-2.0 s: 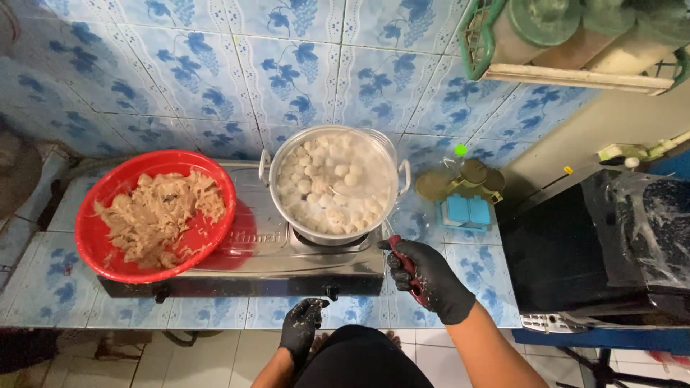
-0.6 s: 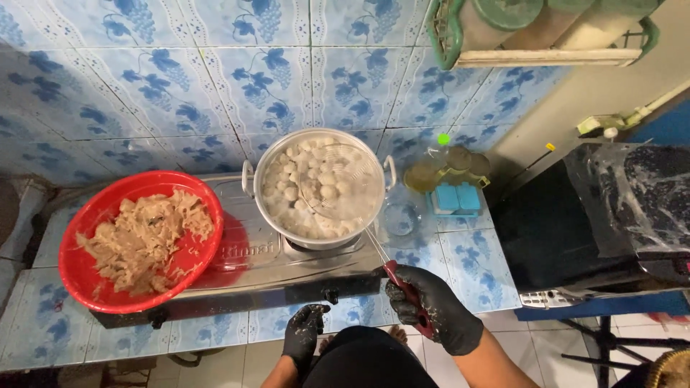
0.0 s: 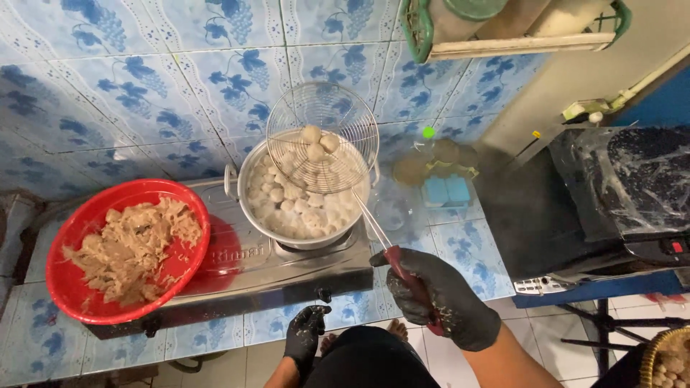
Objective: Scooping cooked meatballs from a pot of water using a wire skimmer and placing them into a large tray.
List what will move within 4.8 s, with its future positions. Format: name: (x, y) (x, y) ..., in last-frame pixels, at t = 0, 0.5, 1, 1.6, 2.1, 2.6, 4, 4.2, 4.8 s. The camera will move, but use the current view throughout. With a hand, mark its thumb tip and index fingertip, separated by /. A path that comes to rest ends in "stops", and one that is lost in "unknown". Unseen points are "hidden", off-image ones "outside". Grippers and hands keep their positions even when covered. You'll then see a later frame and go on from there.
wire skimmer with red handle: (325, 151) (351, 198) (529, 245) outside outside outside (475, 185) (374, 169) (335, 178)
cluster of three small meatballs: (319, 142) (339, 190) (526, 234) outside outside hidden hidden hidden hidden
left hand: (320, 313)/(330, 312) (331, 318)/(341, 318) (406, 326)/(412, 325) (537, 382)/(537, 384) (481, 365)/(472, 376) (473, 360)/(468, 361) (398, 323)/(406, 326) (367, 314)/(376, 316) (330, 321)/(340, 317)
right hand: (399, 255)/(372, 266) (412, 291)/(389, 296) (571, 372)/(541, 363) outside outside outside (528, 317)/(498, 302) (451, 279)/(434, 269) (379, 247)/(382, 262)

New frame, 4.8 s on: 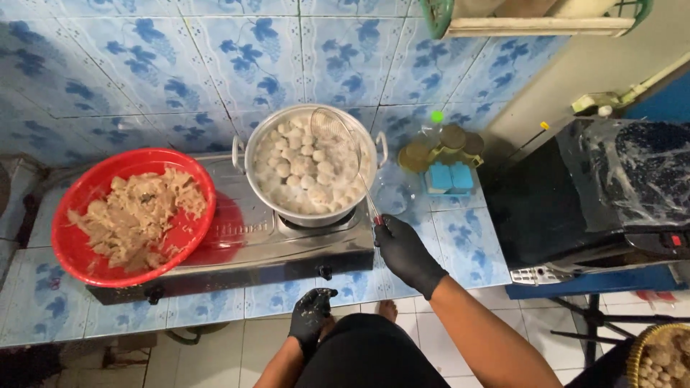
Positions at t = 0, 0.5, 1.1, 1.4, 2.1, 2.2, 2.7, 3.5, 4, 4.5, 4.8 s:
wire skimmer with red handle: (340, 154) (346, 160) (334, 171) (328, 174) (337, 174) (337, 176) (341, 180) (430, 208) (651, 325) outside outside
cluster of three small meatballs: hidden (326, 167) (323, 167) (332, 171) (331, 171) (332, 175) (335, 180) (423, 204) (645, 317) outside outside
left hand: (326, 297)/(337, 294) (330, 294)/(339, 294) (330, 293)/(339, 293) (330, 294)/(339, 295) (331, 291)/(339, 295) (331, 292)/(339, 294) (339, 295)/(342, 297) (372, 298)/(378, 302) (457, 334)/(464, 337) (513, 370)/(513, 375) (515, 375)/(518, 376)
right hand: (378, 225)/(380, 239) (386, 231)/(368, 233) (386, 241)/(365, 247) (388, 253)/(385, 274) (394, 260)/(394, 283) (392, 263)/(394, 287) (399, 268)/(375, 270) (480, 316)/(451, 313) outside outside outside

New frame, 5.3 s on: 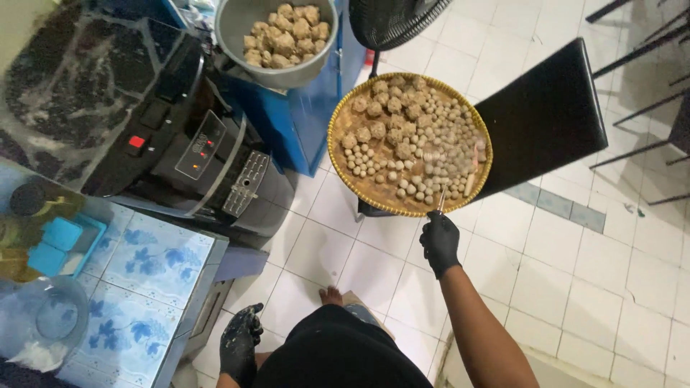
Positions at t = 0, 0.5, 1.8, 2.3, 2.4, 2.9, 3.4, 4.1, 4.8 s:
wire skimmer with red handle: (448, 162) (261, 51) outside outside outside outside outside outside outside
left hand: (251, 314)/(260, 305) (228, 331)/(240, 322) outside outside outside outside outside outside outside
right hand: (434, 210)/(429, 223) (315, 223)/(297, 224) outside outside outside outside outside outside outside

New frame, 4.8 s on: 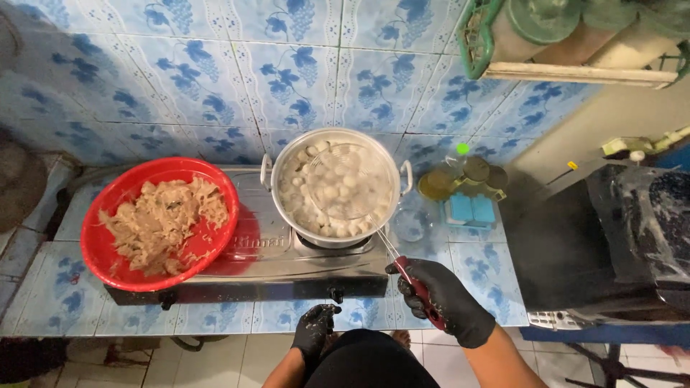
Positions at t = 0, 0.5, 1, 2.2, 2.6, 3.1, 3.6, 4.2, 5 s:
wire skimmer with red handle: (343, 189) (354, 184) (348, 193) (435, 223) (657, 338) outside outside outside (353, 184)
cluster of three small meatballs: (341, 189) (350, 186) (341, 193) (426, 230) (645, 338) outside hidden hidden hidden
left hand: (332, 309)/(341, 311) (339, 328)/(344, 314) (346, 330)/(345, 313) (369, 322)/(377, 325) (429, 358)/(439, 360) outside outside outside (330, 324)/(342, 327)
right hand: (409, 267)/(385, 270) (429, 285)/(403, 281) (415, 285)/(408, 294) (490, 354)/(461, 348) outside outside outside outside (407, 289)/(394, 277)

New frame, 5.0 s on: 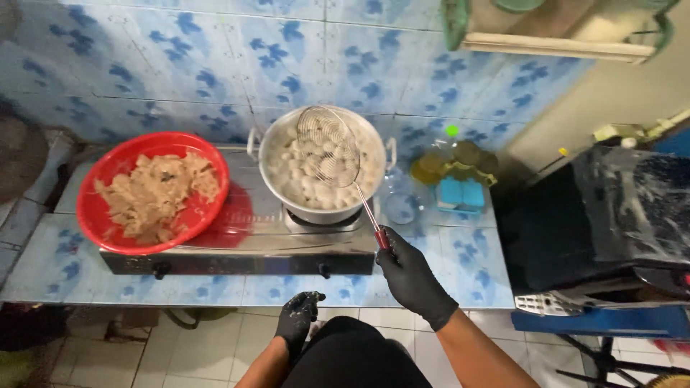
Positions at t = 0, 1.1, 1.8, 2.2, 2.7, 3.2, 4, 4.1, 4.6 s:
wire skimmer with red handle: (331, 152) (326, 155) (324, 165) (328, 167) (325, 164) (339, 172) (595, 300) (660, 346) outside
cluster of three small meatballs: hidden (315, 163) (320, 160) (325, 166) (322, 162) (334, 173) (587, 294) (652, 338) outside
left hand: (314, 295)/(325, 298) (303, 293)/(312, 292) (307, 292)/(317, 296) (306, 292)/(315, 295) (303, 299)/(314, 300) (319, 305)/(327, 307) (406, 342)/(417, 345) (420, 346)/(427, 348) (450, 362)/(444, 366)
right hand: (380, 253)/(369, 243) (374, 233)/(370, 240) (385, 245)/(364, 234) (389, 249)/(369, 237) (381, 251)/(362, 243) (391, 268)/(378, 269) outside outside outside

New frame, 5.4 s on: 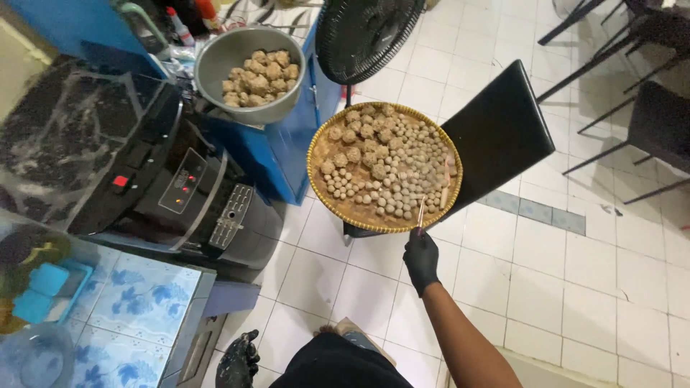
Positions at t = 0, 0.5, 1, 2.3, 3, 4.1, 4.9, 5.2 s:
wire skimmer with red handle: (422, 176) (217, 175) outside outside outside outside outside outside
left hand: (248, 333)/(256, 329) (212, 366)/(224, 356) outside outside outside outside stops
right hand: (417, 226)/(412, 241) (289, 271)/(283, 284) outside outside outside outside outside outside

